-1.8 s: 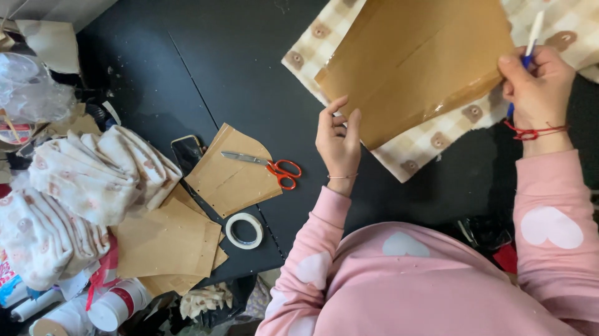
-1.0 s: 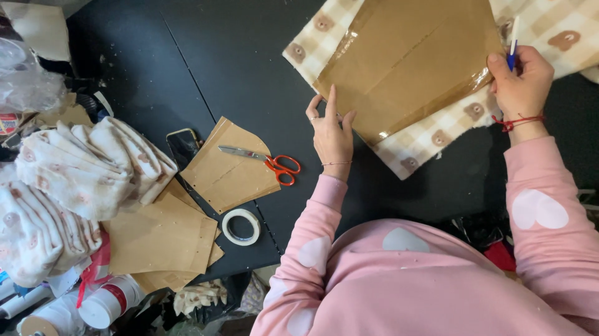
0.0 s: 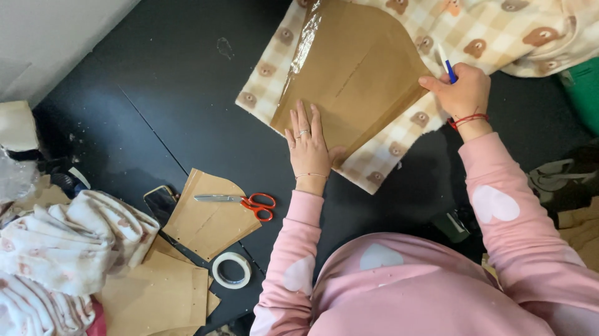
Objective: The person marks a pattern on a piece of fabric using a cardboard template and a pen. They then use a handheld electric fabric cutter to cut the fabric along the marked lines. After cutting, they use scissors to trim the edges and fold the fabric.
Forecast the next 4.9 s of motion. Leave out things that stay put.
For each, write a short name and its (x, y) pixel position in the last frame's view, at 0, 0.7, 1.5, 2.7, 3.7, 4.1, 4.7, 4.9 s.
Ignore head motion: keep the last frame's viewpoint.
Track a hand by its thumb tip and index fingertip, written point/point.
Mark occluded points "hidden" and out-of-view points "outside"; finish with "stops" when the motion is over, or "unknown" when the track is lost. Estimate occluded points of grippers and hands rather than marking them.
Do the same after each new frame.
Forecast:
blue pen with white cap: (451, 75) (449, 76) (297, 41) (429, 9) (481, 84) (425, 99) (392, 96) (391, 96)
left hand: (344, 151)/(311, 106) (346, 152)/(312, 106) (339, 146)/(303, 104) (357, 63)/(354, 31) (412, 90)/(405, 44) (362, 115)/(370, 95) (323, 160)/(345, 143) (327, 160)/(343, 147)
right hand: (423, 82)/(447, 86) (421, 75)/(433, 80) (290, 48)/(293, 50) (407, 8)/(409, 7) (461, 74)/(461, 70) (403, 109)/(401, 103) (376, 118)/(375, 116) (378, 117)/(376, 117)

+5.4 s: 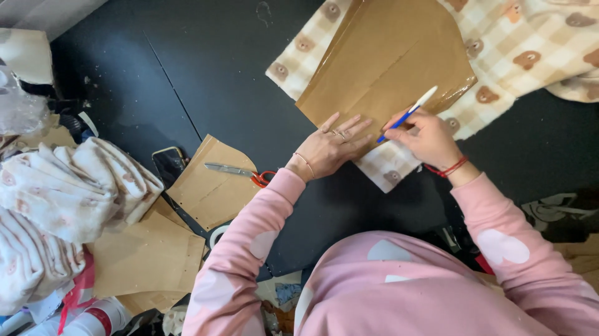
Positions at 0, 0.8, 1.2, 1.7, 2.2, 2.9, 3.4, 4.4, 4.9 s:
large brown cardboard template with taped edges: (386, 67) (386, 67) (386, 67) (386, 67) (386, 67) (386, 67) (382, 71) outside outside
blue pen with white cap: (407, 115) (504, 79) (506, 61) (496, 70) (531, 95) (559, 85) (533, 144) (548, 151) (548, 151)
left hand: (353, 157)/(373, 136) (355, 160)/(381, 136) (388, 117)/(401, 107) (428, 99)/(455, 77) (436, 103)/(470, 85) (429, 106)/(473, 86) (333, 134)/(314, 136) (448, 273)/(447, 266) (484, 269)/(484, 261)
right hand: (388, 131)/(389, 125) (473, 97)/(477, 88) (487, 83)/(483, 72) (464, 92)/(484, 85) (496, 89)/(499, 91) (520, 91)/(520, 95) (507, 159)/(529, 163) (563, 281)/(545, 275) (560, 308)/(566, 302)

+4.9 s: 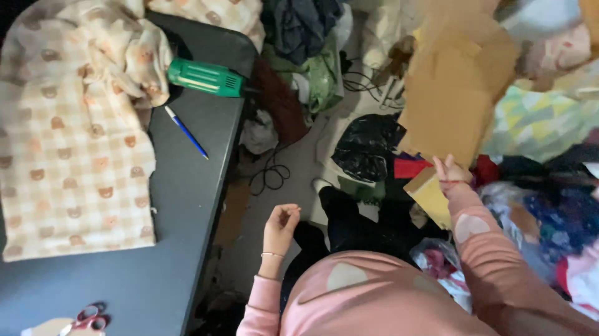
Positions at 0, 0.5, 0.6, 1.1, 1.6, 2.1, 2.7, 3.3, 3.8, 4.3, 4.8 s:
large brown cardboard template with taped edges: (457, 89) (478, 117) (478, 117) hidden hidden hidden hidden hidden hidden hidden hidden
beige checked bear-print fabric: (75, 126) (75, 126) (75, 126) (133, 146) (150, 131) (150, 134) (173, 127) (173, 127) (173, 135) (161, 142) (154, 152)
green electric fabric cutter: (201, 77) (201, 77) (201, 77) (201, 77) (201, 77) (201, 77) (264, 73) (263, 144) (276, 133) (268, 142) (233, 156)
left hand: (300, 217)/(299, 211) (289, 206)/(277, 194) (257, 198)/(242, 189) (187, 174)/(174, 159) (183, 182)/(177, 165) (177, 167)/(178, 162) (211, 159)/(198, 145) (203, 175)/(191, 164) (198, 136)/(203, 136) (191, 133)/(190, 130) (201, 179)/(193, 169)
right hand: (452, 161)/(455, 152) (403, 144)/(400, 140) (368, 134)/(364, 129) (206, 184)/(191, 174) (193, 139)/(185, 131) (202, 121)/(200, 117) (266, 90)/(263, 64) (261, 143)/(270, 152) (278, 143)/(287, 140) (271, 153)/(274, 150) (238, 170)/(233, 151)

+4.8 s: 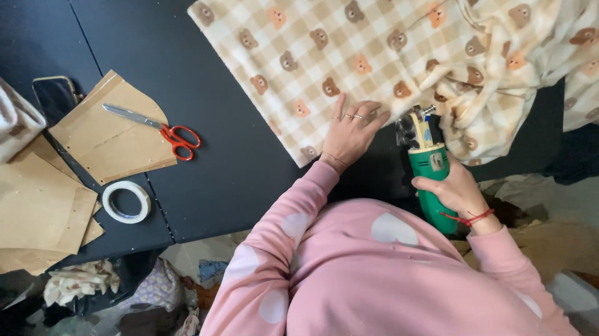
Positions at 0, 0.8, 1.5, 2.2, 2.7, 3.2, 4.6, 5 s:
green electric fabric cutter: (431, 173) (439, 183) (428, 162) (427, 149) (424, 135) (424, 120) (425, 68) (431, 41)
right hand: (415, 184)/(427, 158) (422, 190)/(429, 173) (410, 168)/(420, 155) (408, 155)/(417, 146) (406, 142)/(413, 136) (405, 128)/(411, 122) (406, 77)/(408, 76) (417, 52)/(423, 49)

